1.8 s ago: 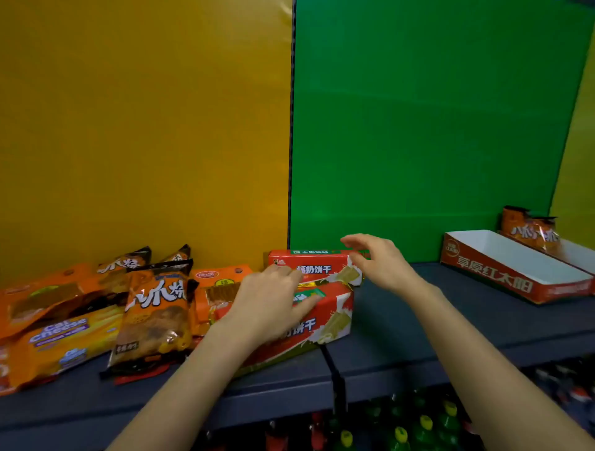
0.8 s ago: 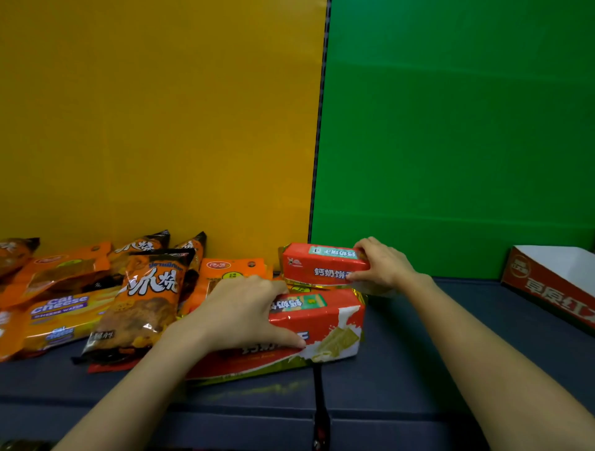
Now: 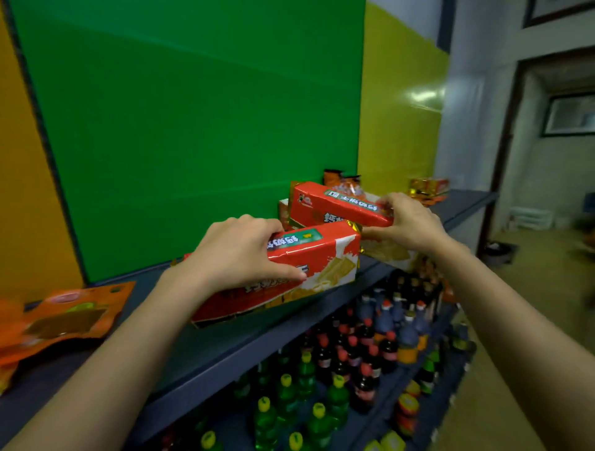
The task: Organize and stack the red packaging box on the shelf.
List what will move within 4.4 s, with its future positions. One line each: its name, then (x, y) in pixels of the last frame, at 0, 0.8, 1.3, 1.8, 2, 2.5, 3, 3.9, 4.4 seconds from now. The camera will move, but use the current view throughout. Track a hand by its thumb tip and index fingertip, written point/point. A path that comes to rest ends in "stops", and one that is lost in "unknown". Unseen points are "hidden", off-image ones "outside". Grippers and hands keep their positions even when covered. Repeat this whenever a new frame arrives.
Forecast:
red biscuit box: (277, 270) (495, 236) (499, 204) (502, 192) (508, 189) (505, 182) (473, 181) (465, 176) (463, 175)
red biscuit box: (349, 219) (569, 213) (570, 188) (565, 177) (563, 173) (547, 169) (510, 164) (474, 182) (468, 184)
left hand: (312, 273)/(290, 238) (519, 241)/(486, 217) (519, 207)/(496, 190) (516, 194)/(496, 182) (519, 190)/(500, 180) (511, 183)/(494, 172) (477, 183)/(463, 175) (455, 174)/(446, 174) (448, 180)/(452, 182)
right hand: (356, 228)/(374, 202) (564, 218)/(580, 200) (568, 192)/(584, 179) (566, 180)/(578, 170) (564, 177)/(572, 167) (549, 173)/(552, 163) (512, 167)/(514, 158) (473, 184)/(463, 177) (467, 176)/(459, 178)

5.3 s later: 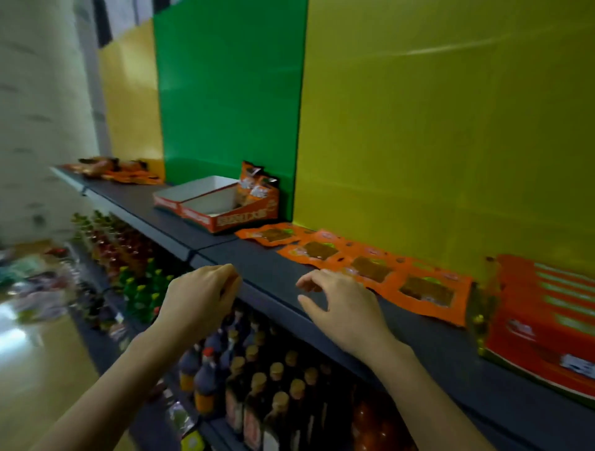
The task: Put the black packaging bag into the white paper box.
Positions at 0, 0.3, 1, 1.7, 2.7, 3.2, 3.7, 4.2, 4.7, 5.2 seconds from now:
black and orange snack bag: hidden hidden (99, 168) (99, 168) (99, 168) (98, 167) (101, 147) (101, 154) (98, 158) (85, 158)
black and orange snack bag: hidden hidden hidden (133, 167) (133, 167) (133, 167) (133, 167) (132, 170) (129, 164) (117, 154)
left hand: (244, 271)/(234, 281) (104, 252)/(101, 256) (33, 211)/(32, 215) (33, 185)/(31, 189) (54, 165)/(55, 167) (78, 161)/(81, 163) (105, 157)/(111, 159) (123, 163)/(128, 163) (117, 161)/(124, 157) (98, 153)/(114, 149)
right hand: (295, 289)/(292, 276) (148, 257)/(150, 247) (62, 207)/(66, 203) (59, 182)/(63, 180) (78, 163)/(93, 162) (87, 164)/(111, 163) (91, 147)/(109, 146) (93, 155)/(108, 152) (91, 158)/(105, 156) (80, 159)/(92, 157)

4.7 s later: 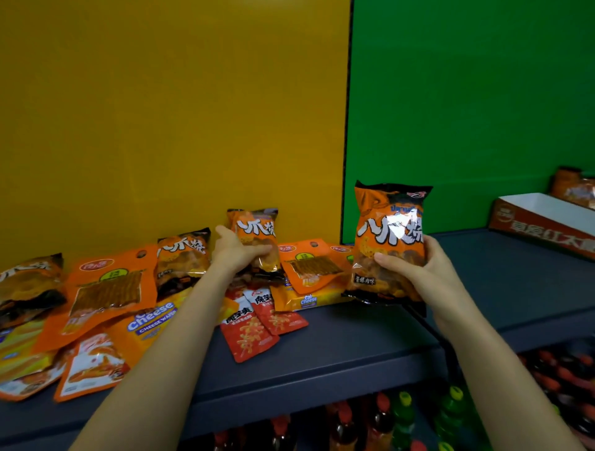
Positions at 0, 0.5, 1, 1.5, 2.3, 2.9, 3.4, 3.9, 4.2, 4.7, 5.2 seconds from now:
black and orange snack bag: (389, 245) (541, 245) outside outside outside outside outside outside outside outside outside
black and orange snack bag: (254, 242) (384, 216) outside outside outside outside outside (590, 206) (593, 206) (592, 200) (592, 200)
left hand: (272, 243)/(225, 228) (415, 226)/(358, 204) outside/(579, 217) outside outside outside/(589, 186) outside/(585, 191) outside/(582, 194) outside/(584, 194) outside outside/(582, 254)
right hand: (374, 256)/(399, 229) (528, 256)/(545, 232) outside outside outside outside outside outside outside outside outside

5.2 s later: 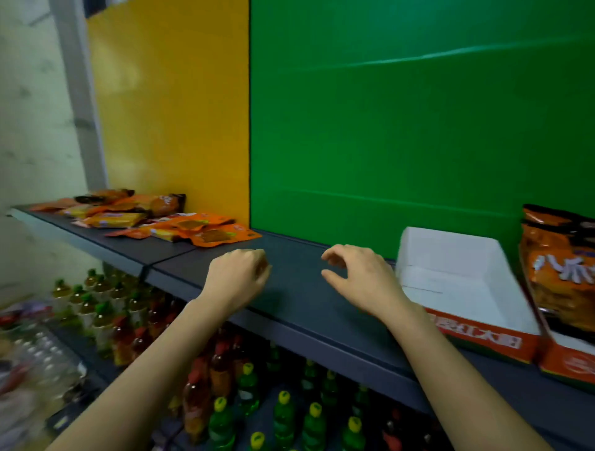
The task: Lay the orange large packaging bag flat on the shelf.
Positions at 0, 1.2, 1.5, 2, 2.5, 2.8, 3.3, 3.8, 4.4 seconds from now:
large flat orange snack pouch: (193, 223) (193, 223) (193, 224) (196, 225) (195, 224) (194, 219) (228, 217) (330, 277) outside
large flat orange snack pouch: (219, 235) (219, 235) (225, 239) (229, 240) (232, 242) (227, 234) (254, 235) (373, 333) hidden
left hand: (271, 258)/(264, 259) (151, 217)/(147, 219) (174, 214)/(164, 218) (181, 224)/(170, 220) (174, 221)/(177, 217) (171, 218)/(178, 208) (201, 211)/(207, 205) (288, 268)/(304, 259) outside
right hand: (321, 267)/(320, 253) (203, 228)/(214, 227) (212, 233)/(229, 245) (200, 229)/(240, 236) (203, 235)/(238, 237) (203, 230)/(212, 230) (239, 231)/(244, 228) (362, 328)/(401, 338) unknown

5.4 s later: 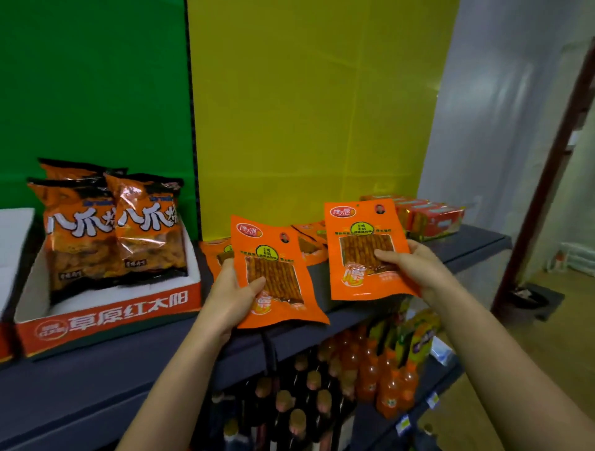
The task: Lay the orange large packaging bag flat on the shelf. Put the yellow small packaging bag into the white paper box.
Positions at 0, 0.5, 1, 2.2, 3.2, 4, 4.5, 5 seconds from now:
large flat orange snack pouch: (368, 250) (324, 265) (317, 271) hidden hidden hidden hidden hidden
left hand: (263, 274)/(256, 258) (261, 285)/(234, 276) (262, 281)/(231, 275) unknown
right hand: (371, 251)/(378, 243) (335, 264)/(336, 251) (338, 264)/(344, 256) unknown

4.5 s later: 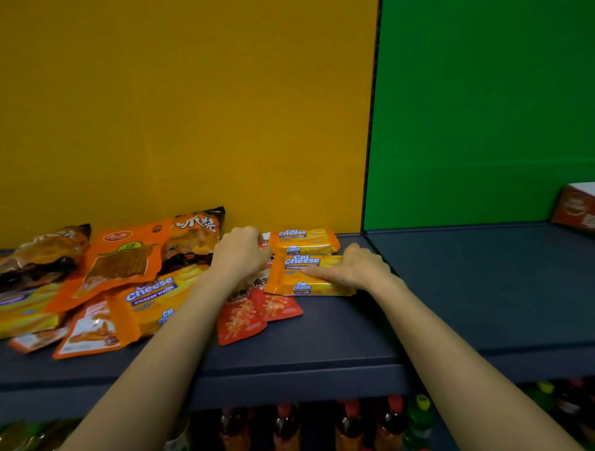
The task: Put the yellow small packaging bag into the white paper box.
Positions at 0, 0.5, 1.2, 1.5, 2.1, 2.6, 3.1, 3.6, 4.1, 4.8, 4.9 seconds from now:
small yellow cheese wafer pack: (311, 275) (318, 279) (390, 264) (407, 266) outside outside outside outside outside outside outside
small yellow cheese wafer pack: (303, 242) (303, 242) (314, 241) (324, 238) (466, 238) outside outside outside outside (557, 209) (556, 209)
left hand: (268, 242)/(259, 243) (280, 240)/(267, 246) (318, 241)/(282, 220) (323, 241)/(316, 232) (480, 240)/(471, 231) outside outside outside outside (593, 191)/(576, 180) (592, 190)/(577, 179)
right hand: (301, 269)/(348, 255) (311, 270)/(339, 261) (387, 265)/(389, 252) (405, 265)/(410, 252) outside outside outside outside outside outside outside

